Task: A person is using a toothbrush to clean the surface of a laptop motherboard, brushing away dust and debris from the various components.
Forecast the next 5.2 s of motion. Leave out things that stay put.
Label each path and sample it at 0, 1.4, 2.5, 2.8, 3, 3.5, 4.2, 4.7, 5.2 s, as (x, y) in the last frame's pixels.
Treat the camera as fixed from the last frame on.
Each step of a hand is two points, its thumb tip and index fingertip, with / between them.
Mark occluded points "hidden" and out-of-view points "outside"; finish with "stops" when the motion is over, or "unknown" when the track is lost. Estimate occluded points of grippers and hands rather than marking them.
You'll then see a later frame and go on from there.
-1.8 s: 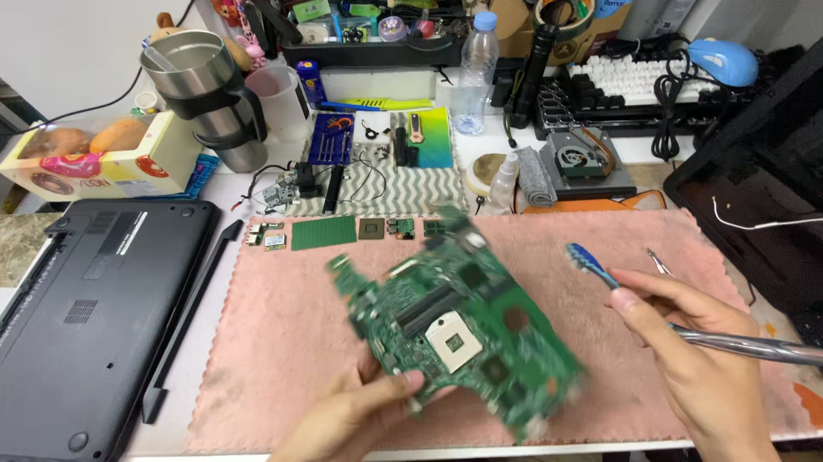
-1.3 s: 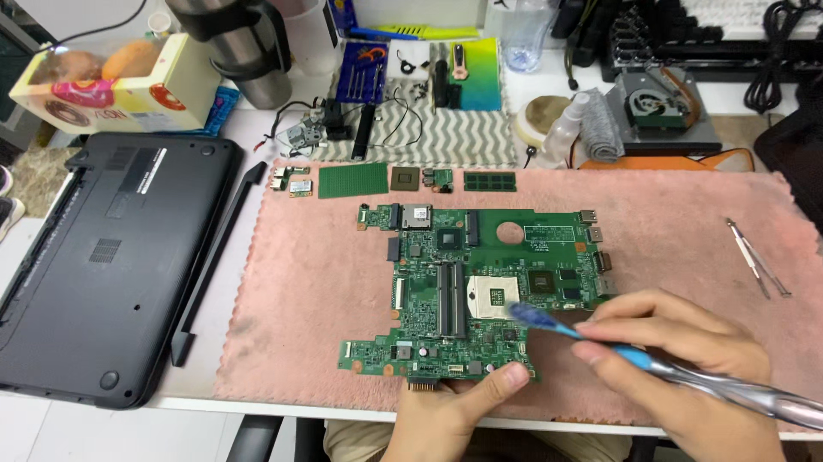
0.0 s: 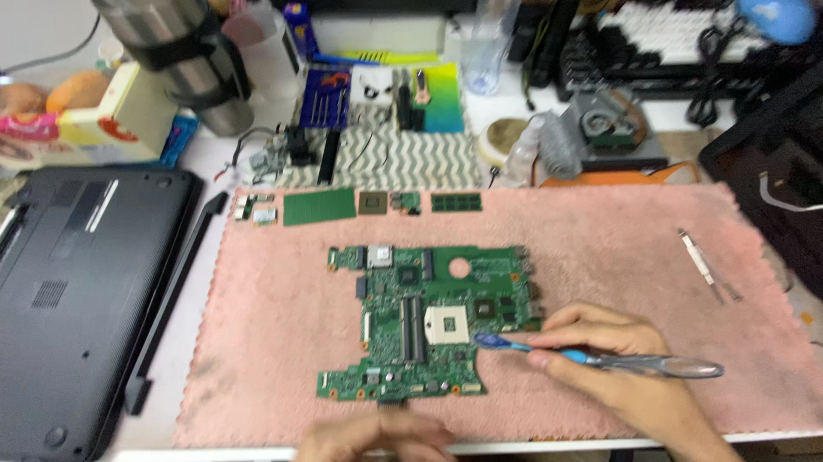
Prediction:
blue and grey toothbrush: (598, 359) (543, 389) (550, 378) (542, 370) (552, 374) (531, 365) (545, 361) (556, 376) (560, 362)
right hand: (535, 361)/(524, 346) (493, 391)/(482, 383) (490, 381)/(484, 375) (490, 378)/(483, 376) (504, 380)/(496, 373) (477, 368)/(468, 363) (495, 366)/(480, 360) (504, 374)/(491, 363) (513, 358)/(493, 327)

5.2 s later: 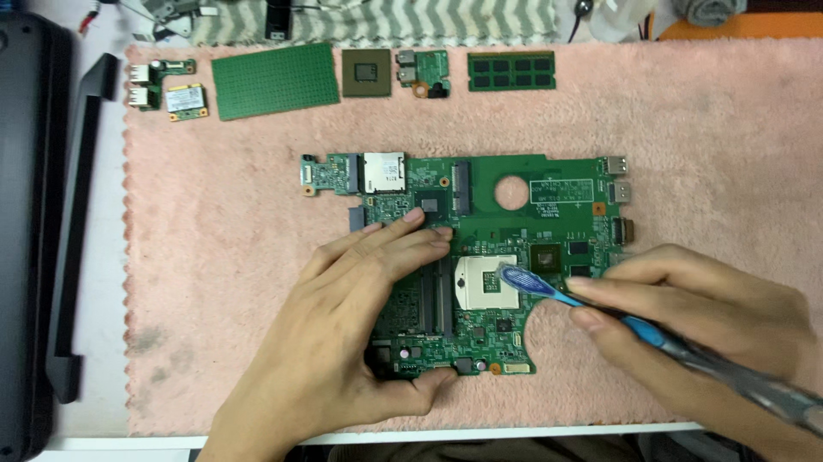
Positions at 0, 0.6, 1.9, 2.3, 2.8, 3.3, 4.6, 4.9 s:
blue and grey toothbrush: (669, 344) (623, 355) (661, 356) (647, 328) (644, 324) (695, 343) (621, 285) (661, 286)
left hand: (454, 377)/(444, 249) (451, 376)/(441, 247) (461, 374)/(444, 249) (449, 402)/(426, 229) (375, 410)/(332, 243) (381, 348)/(354, 257) (474, 350)/(448, 230) (474, 347)/(444, 233)
right hand: (583, 321)/(558, 277) (551, 315)/(533, 292) (584, 329)/(546, 305) (588, 316)/(556, 276) (599, 305)/(576, 261) (633, 302)/(619, 264) (531, 275)/(513, 260) (587, 278)/(553, 257)

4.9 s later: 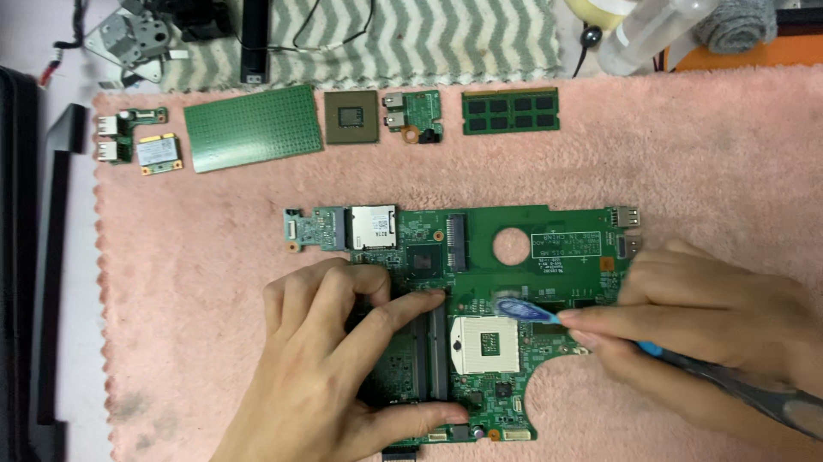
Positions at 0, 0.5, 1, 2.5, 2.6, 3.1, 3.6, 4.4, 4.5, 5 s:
blue and grey toothbrush: (671, 358) outside (641, 434) (627, 454) (646, 438) (597, 455) outside outside outside (637, 425)
right hand: (589, 339)/(551, 317) (630, 415)/(603, 400) (572, 418)/(529, 375) (544, 387)/(522, 371) (558, 388)/(527, 367) (515, 387)/(504, 368) (526, 412)/(510, 385) (536, 394)/(521, 373) (564, 397)/(545, 380) (562, 369)/(554, 347)

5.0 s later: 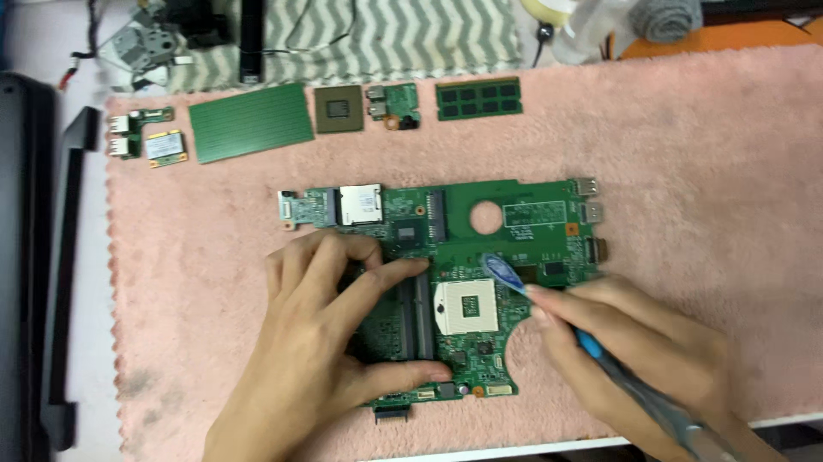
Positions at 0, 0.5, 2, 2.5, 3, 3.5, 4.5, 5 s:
blue and grey toothbrush: (604, 362) (589, 419) (561, 400) outside (580, 416) (574, 441) (577, 400) (598, 384)
left hand: (450, 380)/(420, 261) (449, 383)/(419, 264) (487, 336)/(465, 225) (484, 337)/(462, 226) (484, 337)/(465, 225) (485, 339)/(464, 226) (483, 342)/(463, 231) (482, 342)/(462, 234)
right hand: (539, 323)/(530, 302) (549, 359)/(534, 329) (520, 336)/(513, 312) (543, 405)/(532, 378) (552, 364)/(541, 311) (543, 385)/(543, 329) (551, 346)/(547, 293) (571, 333)/(559, 279)

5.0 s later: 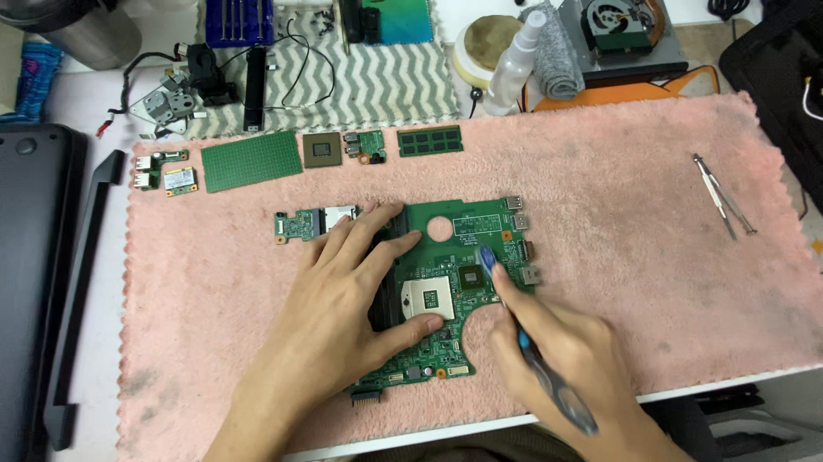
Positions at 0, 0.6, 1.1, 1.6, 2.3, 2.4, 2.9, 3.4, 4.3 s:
blue and grey toothbrush: (531, 352) (548, 374) (540, 328) (550, 370) (577, 372) (578, 367) (551, 345) (551, 303) (518, 385)
left hand: (439, 324)/(418, 237) (439, 325)/(420, 237) (438, 326)/(421, 237) (437, 327)/(419, 236) (437, 324)/(419, 234) (436, 325)/(419, 234) (436, 324)/(419, 234) (437, 325)/(418, 229) (438, 326)/(401, 209)
right hand: (511, 315)/(494, 269) (526, 331)/(507, 287) (524, 304)/(506, 259) (528, 335)/(514, 287) (550, 332)/(537, 290) (553, 327)/(540, 285) (522, 303)/(508, 262) (520, 260)/(507, 223) (493, 339)/(479, 309)

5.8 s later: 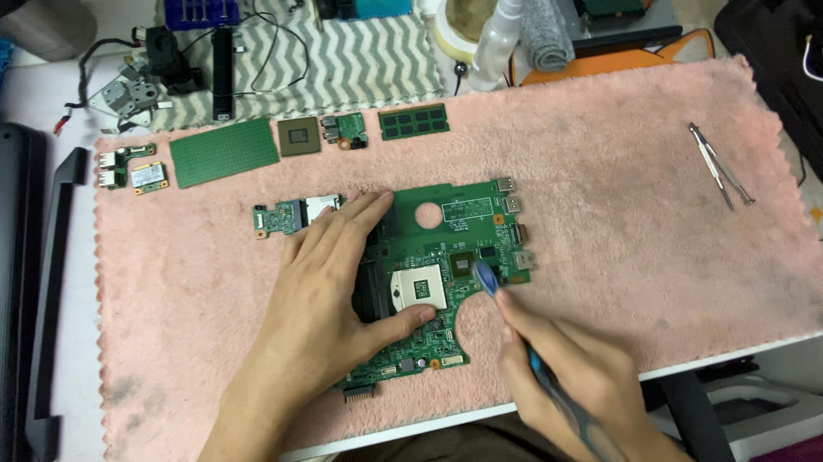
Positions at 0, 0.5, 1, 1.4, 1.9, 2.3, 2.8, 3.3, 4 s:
blue and grey toothbrush: (539, 368) (555, 370) (547, 355) (528, 325) (547, 349) (571, 351) (625, 362) (651, 266) (648, 237)
right hand: (511, 326)/(501, 294) (530, 321)/(521, 297) (528, 313)/(523, 280) (517, 292)/(515, 252) (531, 310)/(521, 266) (552, 301)/(542, 279) (571, 308)/(556, 282) (607, 283)/(570, 258) (597, 249)/(560, 229)

